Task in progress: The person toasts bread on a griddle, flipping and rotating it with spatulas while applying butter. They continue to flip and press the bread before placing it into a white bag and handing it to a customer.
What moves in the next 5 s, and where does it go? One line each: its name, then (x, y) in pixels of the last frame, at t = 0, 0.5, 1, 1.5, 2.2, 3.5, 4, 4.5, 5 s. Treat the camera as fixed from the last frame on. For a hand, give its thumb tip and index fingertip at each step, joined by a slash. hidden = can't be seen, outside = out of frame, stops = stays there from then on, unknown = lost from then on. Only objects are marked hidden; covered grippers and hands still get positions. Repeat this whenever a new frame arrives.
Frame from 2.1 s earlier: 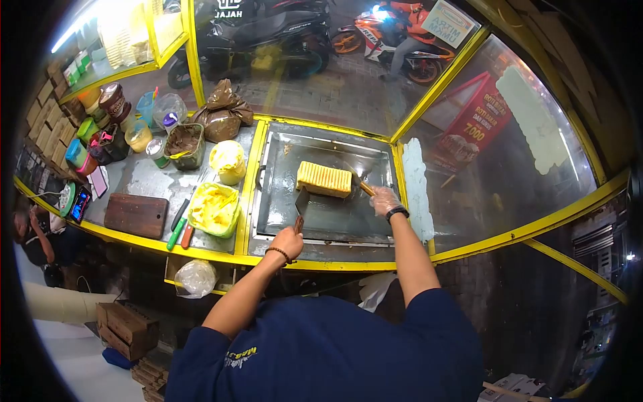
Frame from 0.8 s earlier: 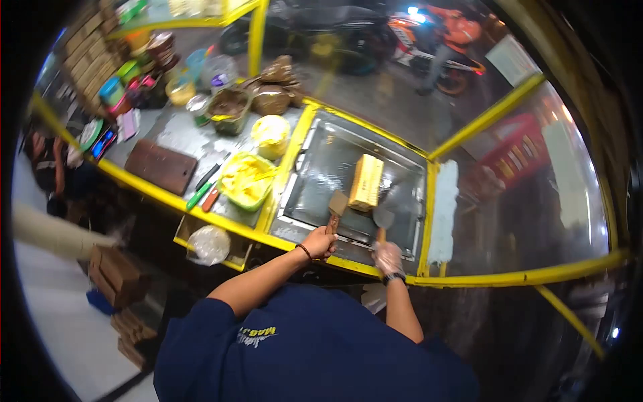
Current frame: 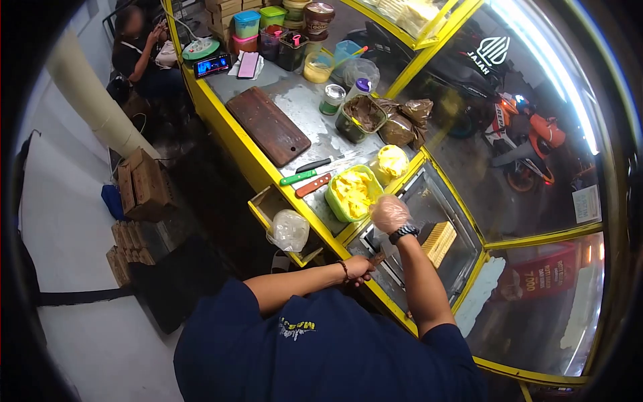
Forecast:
metal spatula with dark brown handle: (380, 255) (381, 251) (383, 254) (410, 257) (410, 254) (404, 255) (422, 265) (436, 267) (417, 277)
metal spatula with light wooden handle: hidden hidden (434, 290) (434, 290) (434, 290) (428, 289) (438, 277) (443, 269) (421, 281)
yellow plastic butter spatula: (368, 203) (372, 207) (397, 212) (421, 251) (423, 250) (380, 207) stops
left hand: (375, 268)/(373, 270) (377, 264)/(374, 265) (379, 268)/(377, 269) (396, 277)/(390, 271) (394, 274)/(389, 266) (390, 273)/(384, 268) (410, 283)/(405, 277) (429, 286)/(422, 280) (411, 301)/(406, 291)
right hand: (373, 207)/(382, 209) (388, 216)/(392, 220) (410, 237)/(408, 240) (425, 274)/(426, 276) (428, 272)/(430, 271) (417, 310)/(418, 316) (436, 296)/(436, 299) (443, 287)/(442, 290) (417, 303)/(425, 300)

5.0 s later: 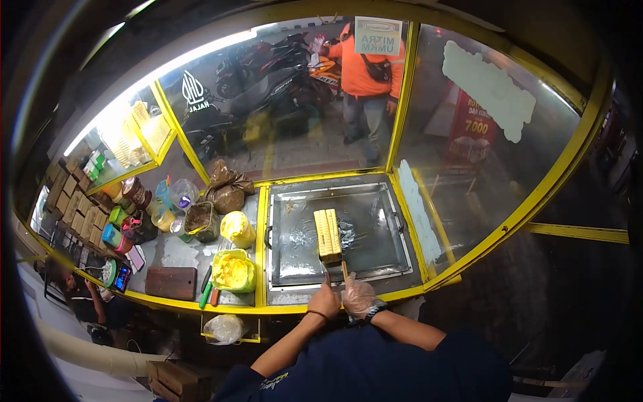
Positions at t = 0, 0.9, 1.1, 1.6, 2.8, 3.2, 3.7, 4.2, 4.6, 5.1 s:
metal spatula with light wooden handle: (344, 265) (358, 266) stops
left hand: (335, 293)/(326, 290) (313, 300)/(307, 302) (313, 307)/(309, 309) (296, 348)/(299, 349) (144, 301)/(145, 301) (137, 271)/(129, 266) (136, 258)/(126, 252) (133, 262)/(121, 259) (119, 256)/(121, 255) outside
right hand: (346, 287)/(353, 277) (369, 294)/(383, 281) (368, 303)/(378, 297) (320, 340)/(327, 330) (335, 391)/(339, 392) (304, 390)/(309, 391) (296, 395)/(302, 397) outside outside outside

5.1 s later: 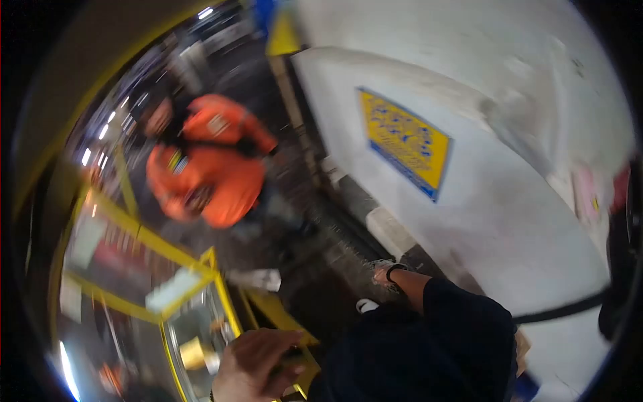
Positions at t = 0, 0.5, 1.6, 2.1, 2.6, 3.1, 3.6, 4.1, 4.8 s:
metal spatula with dark brown handle: (223, 358) (223, 358) (223, 358) (223, 358) (223, 358) (223, 358) (223, 359) (213, 359) (205, 356)
metal spatula with light wooden handle: (211, 327) (211, 327) (211, 327) (211, 327) (211, 327) (211, 327) (208, 329) (188, 339) (193, 323)
white plastic bag with food box: (522, 126) (522, 126) (419, 129) (255, 169) (238, 177) (190, 171) stops
left hand: (298, 365)/(299, 337) (494, 90)/(485, 61) (386, 66)/(387, 65) (239, 157)/(239, 154) (219, 211)/(205, 207) (249, 349)/(249, 354) (232, 351)/(240, 357) (218, 352)/(225, 354) (208, 344)/(216, 346)
right hand: (383, 282)/(387, 278) (415, 279)/(415, 276) (417, 167)/(402, 167) (270, 208)/(268, 197) (257, 191)/(241, 198) (217, 233)/(216, 247) (212, 327)/(215, 318) (188, 331)/(191, 329) (192, 312)/(192, 312)

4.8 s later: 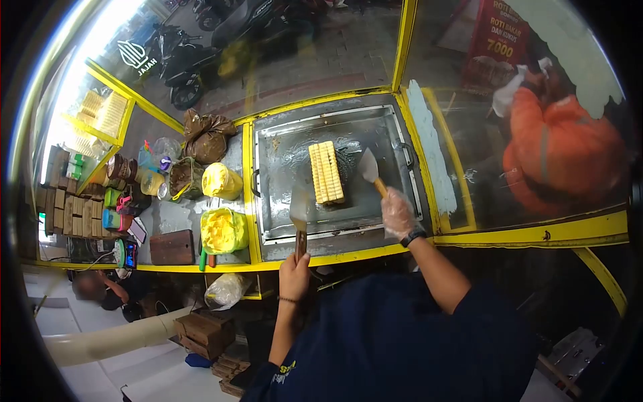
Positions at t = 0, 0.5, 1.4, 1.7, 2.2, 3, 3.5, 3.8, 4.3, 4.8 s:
ridged bread loaf: (325, 173) (334, 155) (331, 171) (331, 171) (331, 171) (331, 171) (330, 169) (346, 162) (356, 160) (328, 161)
metal spatula with dark brown handle: (299, 223) (330, 196) (311, 219) (305, 214) (309, 210) (295, 208) (326, 220) (328, 193) (320, 173) (320, 208)
metal spatula with light wooden handle: (373, 172) (349, 177) (371, 189) (377, 167) (362, 133) (358, 164) (343, 158) (359, 169) (380, 185) (355, 190)
left hand: (309, 256)/(307, 262) (340, 227)/(330, 220) (312, 258)/(306, 253) (307, 251)/(301, 247) (314, 247)/(307, 246) (302, 246)/(298, 245) (318, 256)/(316, 249) (311, 231)/(312, 229) (307, 198)/(307, 190) (327, 243)/(321, 237)
right hand: (384, 197)/(384, 195) (351, 203)/(357, 188) (380, 208)/(385, 210) (394, 173)/(402, 170) (370, 131)/(386, 118) (366, 179)/(374, 176) (346, 163)/(349, 164) (364, 155)/(363, 150) (376, 213)/(379, 209) (353, 214)/(355, 193)

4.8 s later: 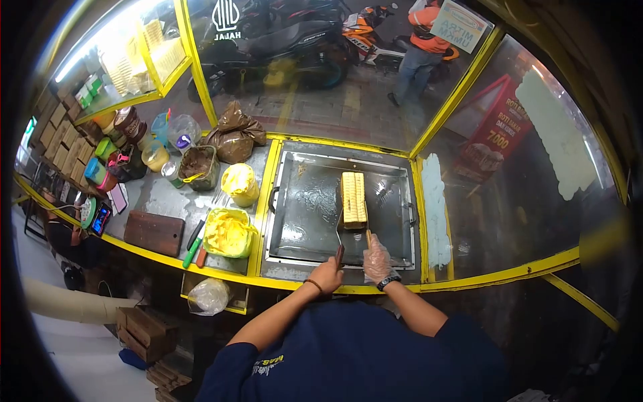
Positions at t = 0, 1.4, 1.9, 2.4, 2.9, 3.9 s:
metal spatula with dark brown handle: (339, 239) (328, 228) (309, 217) (320, 220) (335, 223) (345, 220)
metal spatula with light wooden handle: (368, 231) (361, 219) (369, 233) (384, 207) (370, 224) (375, 216)
left hand: (341, 271)/(334, 265) (327, 254)/(319, 248) (314, 250)/(305, 246) (323, 250)/(316, 252) (335, 255)/(327, 254) (340, 253)/(336, 253)
right hand: (368, 250)/(375, 233) (361, 240)/(364, 239) (368, 256)/(369, 254) (384, 229)/(384, 224) (375, 253)/(374, 245) (376, 242)/(373, 241)

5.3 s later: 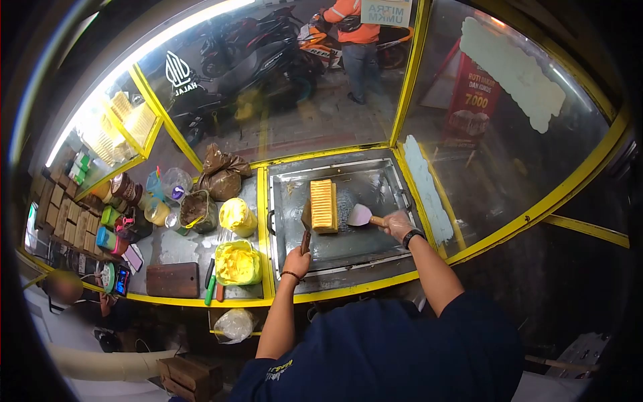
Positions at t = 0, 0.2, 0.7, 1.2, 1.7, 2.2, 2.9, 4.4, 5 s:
ridged bread loaf: (323, 205) (332, 207) (325, 208) (337, 205) (339, 208) stops
metal spatula with dark brown handle: (306, 225) (311, 227) (326, 240) (337, 238) (339, 241) (339, 241) (340, 242) (340, 242) (326, 225)
metal spatula with light wooden handle: (366, 217) (357, 216) (337, 221) (347, 219) (348, 222) (348, 222) (349, 223) (350, 224) (362, 233)
left hand: (309, 253)/(307, 253) (312, 253)/(314, 253) (336, 263)/(326, 261) (346, 262)/(338, 260) (348, 265)/(340, 264) (350, 264)/(340, 263) (351, 265)/(340, 263) (350, 266)/(339, 263) (328, 249)/(323, 238)
right hand: (384, 222)/(381, 225) (372, 227)/(373, 227) (343, 244)/(347, 238) (352, 244)/(359, 231) (353, 249)/(361, 234) (353, 249)/(362, 234) (353, 250)/(363, 235) (353, 250)/(361, 238) (365, 256)/(367, 250)

